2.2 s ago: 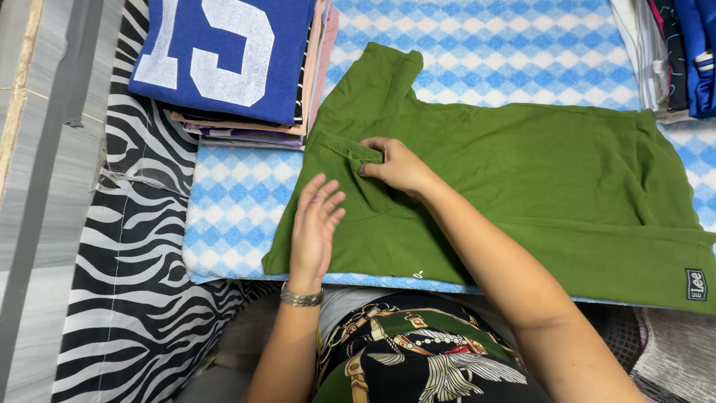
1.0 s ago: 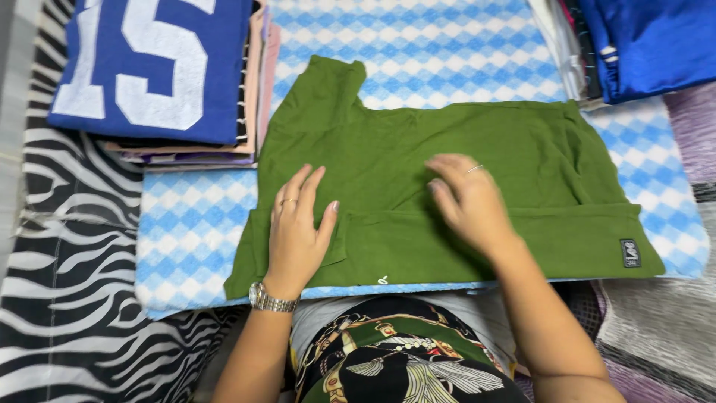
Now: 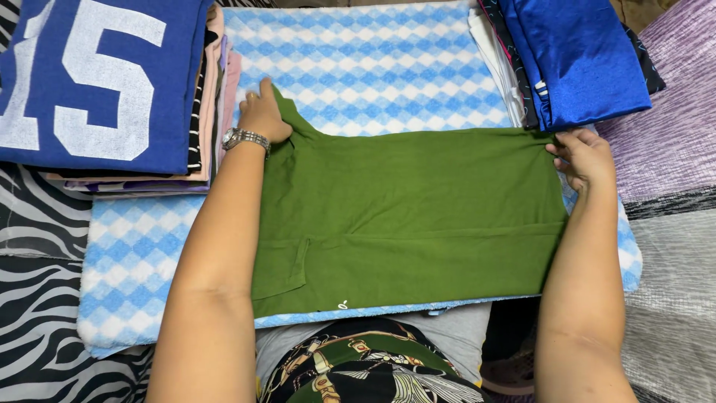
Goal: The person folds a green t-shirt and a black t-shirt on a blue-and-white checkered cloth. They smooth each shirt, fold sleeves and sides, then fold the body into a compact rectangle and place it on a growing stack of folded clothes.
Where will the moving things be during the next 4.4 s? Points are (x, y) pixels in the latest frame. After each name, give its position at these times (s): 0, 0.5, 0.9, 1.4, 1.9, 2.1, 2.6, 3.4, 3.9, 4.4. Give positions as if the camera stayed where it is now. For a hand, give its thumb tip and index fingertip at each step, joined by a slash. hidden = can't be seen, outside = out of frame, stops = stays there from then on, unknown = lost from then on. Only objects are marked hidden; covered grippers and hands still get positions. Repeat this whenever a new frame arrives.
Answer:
green t-shirt: (412, 213) (404, 227) (411, 253) (411, 247) (413, 245) (413, 245) (407, 247) (388, 255) (394, 252) (402, 250)
left hand: (283, 127)/(270, 82) (223, 187)/(219, 154) (208, 240)/(195, 229) (209, 189)/(217, 191) (200, 214)/(188, 190) (229, 217)/(221, 211) (264, 217)/(261, 205) (331, 227)/(321, 192) (332, 228)/(321, 192) (339, 259)/(349, 233)
right hand: (558, 134)/(558, 136) (623, 189)/(636, 188) (606, 220)/(617, 219) (388, 234)/(388, 201) (391, 234)/(392, 204) (390, 235)/(391, 204) (391, 233)/(391, 202) (562, 184)/(573, 189) (625, 170)/(625, 173) (602, 223)/(605, 236)

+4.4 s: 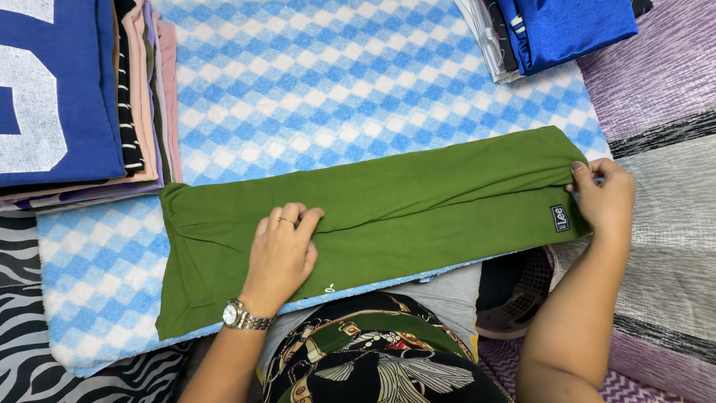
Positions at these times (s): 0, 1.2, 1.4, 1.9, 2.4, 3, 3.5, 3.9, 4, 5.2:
green t-shirt: (378, 222) (380, 225) (387, 219) (395, 213) (398, 213) (395, 213) (399, 215) (397, 217) (395, 219) (392, 212)
left hand: (311, 241)/(317, 213) (278, 204)/(242, 173) (223, 221)/(186, 195) (215, 248)/(211, 219) (214, 242)/(239, 237) (188, 240)/(172, 231) (178, 210)/(162, 209) (171, 212)/(159, 191) (169, 228)/(171, 206) (212, 316)/(193, 304)
right hand: (575, 166)/(579, 179) (505, 160)/(521, 132) (511, 156)/(526, 128) (485, 166)/(497, 139) (282, 257)/(275, 249) (279, 225)/(279, 197) (256, 278)/(236, 245) (257, 278)/(239, 246) (256, 278)/(240, 246) (185, 240)/(212, 234)

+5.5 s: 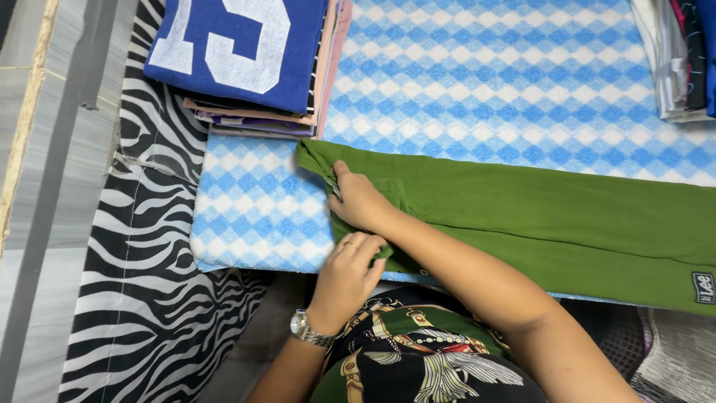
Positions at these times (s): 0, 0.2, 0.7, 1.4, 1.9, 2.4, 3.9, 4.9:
green t-shirt: (515, 229) (539, 234) (583, 234) (585, 250) (548, 211) (461, 191) (458, 193) (473, 193)
left hand: (380, 260)/(380, 242) (360, 253)/(351, 235) (379, 246)/(377, 233) (499, 213)/(482, 194) (445, 167)/(448, 162) (411, 158)/(414, 133) (404, 168)/(398, 141) (415, 211)/(400, 168)
right hand: (328, 200)/(336, 172) (367, 192)/(372, 163) (658, 228)/(666, 187) (668, 251)/outside (670, 213)/(680, 206) (478, 164)/(514, 126) (545, 142)/(568, 137) (484, 213)/(510, 178)

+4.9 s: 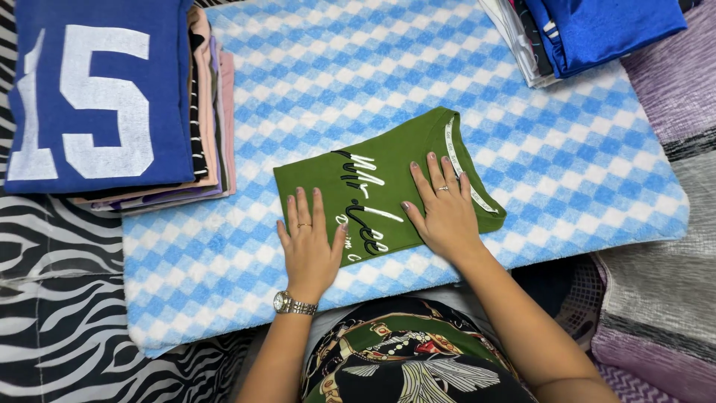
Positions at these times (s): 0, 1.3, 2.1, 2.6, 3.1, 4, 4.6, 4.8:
green t-shirt: (386, 190) (422, 196) (505, 52) outside (547, 22) stops
left hand: (344, 225)/(314, 191) (388, 305)/(407, 242) (380, 233)/(376, 202) (373, 230)/(373, 200) (370, 227)/(367, 197) (416, 237)/(423, 218) (442, 258)/(457, 244) (457, 255)/(469, 244)
right hand: (406, 204)/(416, 164) (432, 200)/(414, 183) unknown

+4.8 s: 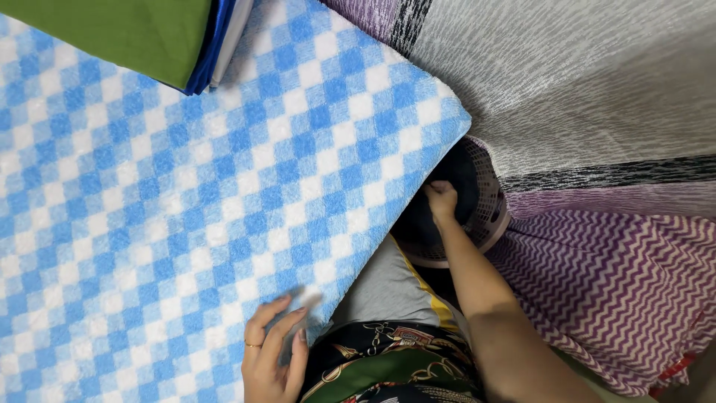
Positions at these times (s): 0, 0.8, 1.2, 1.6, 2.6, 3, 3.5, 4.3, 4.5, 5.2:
black t-shirt: (447, 188) (480, 247) (314, 303) outside (151, 327) outside outside outside outside outside
left hand: (299, 333)/(300, 314) (442, 286)/(440, 216) (265, 337)/(300, 289) outside outside outside outside outside outside outside
right hand: (424, 182)/(430, 176) (553, 285)/(536, 258) (420, 402)/(369, 275) (348, 223)/(325, 183) (267, 176)/(271, 166) outside outside (139, 369)/(103, 352) outside (213, 379)/(181, 369)

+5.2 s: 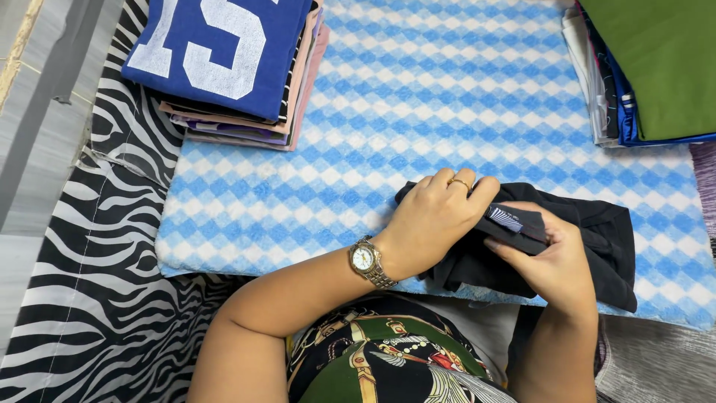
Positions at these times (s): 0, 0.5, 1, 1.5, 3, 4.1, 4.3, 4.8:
black t-shirt: (526, 241) (520, 235) (516, 235) (511, 233) (483, 224) (486, 212) (469, 210) (476, 207)
left hand: (471, 205)/(483, 189) (480, 214)/(494, 201) (476, 210)/(483, 202) (477, 212)/(480, 211) (441, 214)/(445, 198) (435, 274)/(452, 183) (440, 219)/(437, 181) (416, 221)/(420, 208)
right hand: (496, 242)/(498, 219) (486, 236)/(490, 213) (487, 232)/(496, 215) (490, 235)/(496, 215) (503, 222)/(509, 200) (519, 219)/(505, 195) (500, 225)/(482, 205) (524, 223)/(517, 179)

